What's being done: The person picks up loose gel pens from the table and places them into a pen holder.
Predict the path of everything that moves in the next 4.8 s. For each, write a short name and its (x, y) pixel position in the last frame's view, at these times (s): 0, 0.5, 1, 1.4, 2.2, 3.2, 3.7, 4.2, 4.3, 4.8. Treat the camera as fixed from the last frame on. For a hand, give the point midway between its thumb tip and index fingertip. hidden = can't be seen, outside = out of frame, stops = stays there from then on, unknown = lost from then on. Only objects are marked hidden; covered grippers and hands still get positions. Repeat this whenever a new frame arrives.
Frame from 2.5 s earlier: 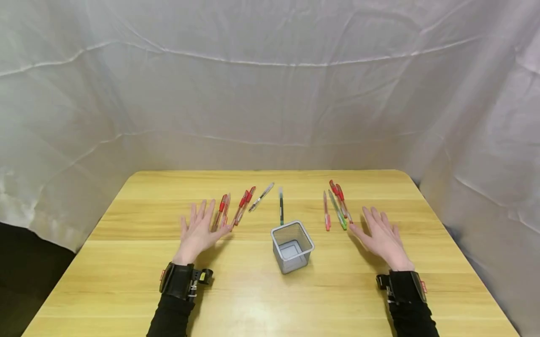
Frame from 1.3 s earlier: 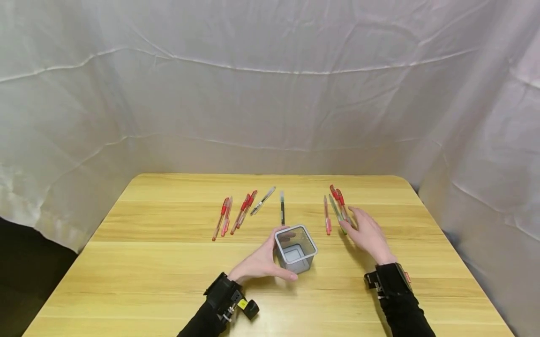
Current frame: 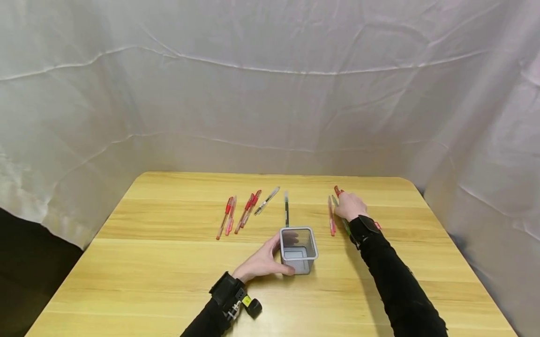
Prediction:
green gel pen: (335, 202) (339, 215) (339, 214) (338, 210) (337, 202) (306, 225) (292, 233) (293, 247) stops
right hand: (340, 207) (337, 203) (338, 206) (338, 204) (341, 196) (307, 224) (305, 230) (324, 221) (326, 220) (332, 220)

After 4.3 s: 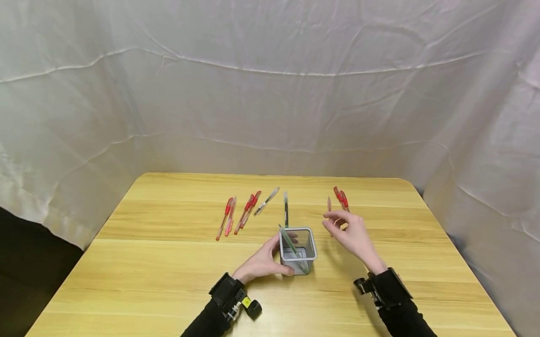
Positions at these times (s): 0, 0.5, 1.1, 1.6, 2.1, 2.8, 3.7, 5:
pink gel pen: (330, 209) (330, 209) (330, 209) (330, 209) (330, 209) (330, 218) (332, 219) (332, 223)

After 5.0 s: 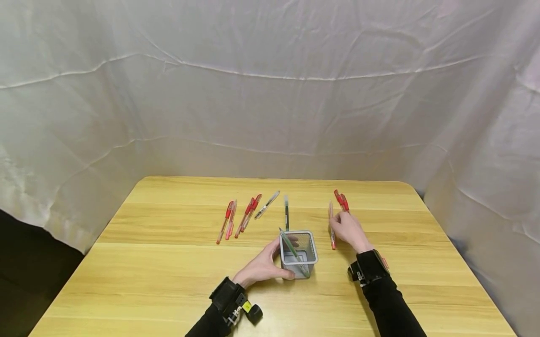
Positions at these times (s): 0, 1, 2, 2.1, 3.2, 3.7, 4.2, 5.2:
pink gel pen: (332, 226) (336, 213) (329, 212) (324, 217) (302, 241) (296, 251) stops
right hand: (335, 223) (338, 212) (328, 216) (324, 219) (305, 237) (312, 230) (317, 224) (328, 215)

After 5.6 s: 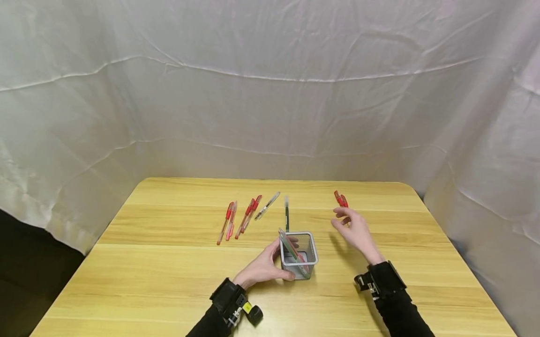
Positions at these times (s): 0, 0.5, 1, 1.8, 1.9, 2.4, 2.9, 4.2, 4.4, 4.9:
right hand: (336, 216) (343, 215) (346, 213) (346, 217) (346, 217) (347, 216) (346, 214) (343, 210) stops

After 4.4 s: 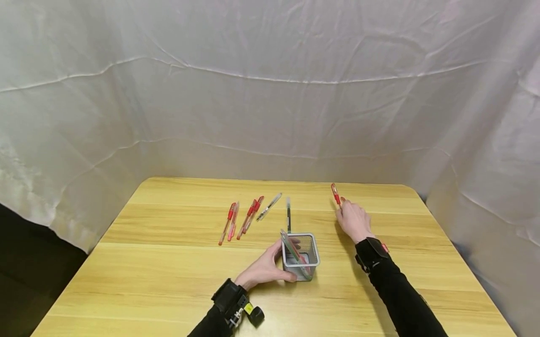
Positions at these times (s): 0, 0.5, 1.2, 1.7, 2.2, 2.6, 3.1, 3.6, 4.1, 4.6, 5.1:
red capped gel pen: (340, 205) (340, 207) (338, 208) (337, 210) (334, 212) (325, 217) (311, 229) (307, 237) (298, 248) stops
right hand: (345, 212) (342, 211) (340, 214) (338, 217) (334, 219) (325, 224) (313, 234) (309, 241) (322, 231) (329, 231) (334, 231)

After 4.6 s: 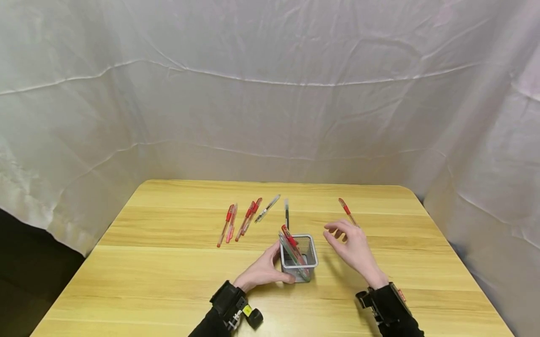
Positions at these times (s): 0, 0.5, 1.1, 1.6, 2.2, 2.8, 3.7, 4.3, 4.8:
right hand: (327, 232) (332, 232) (341, 231) (349, 222) (353, 220) (355, 220) (354, 220) stops

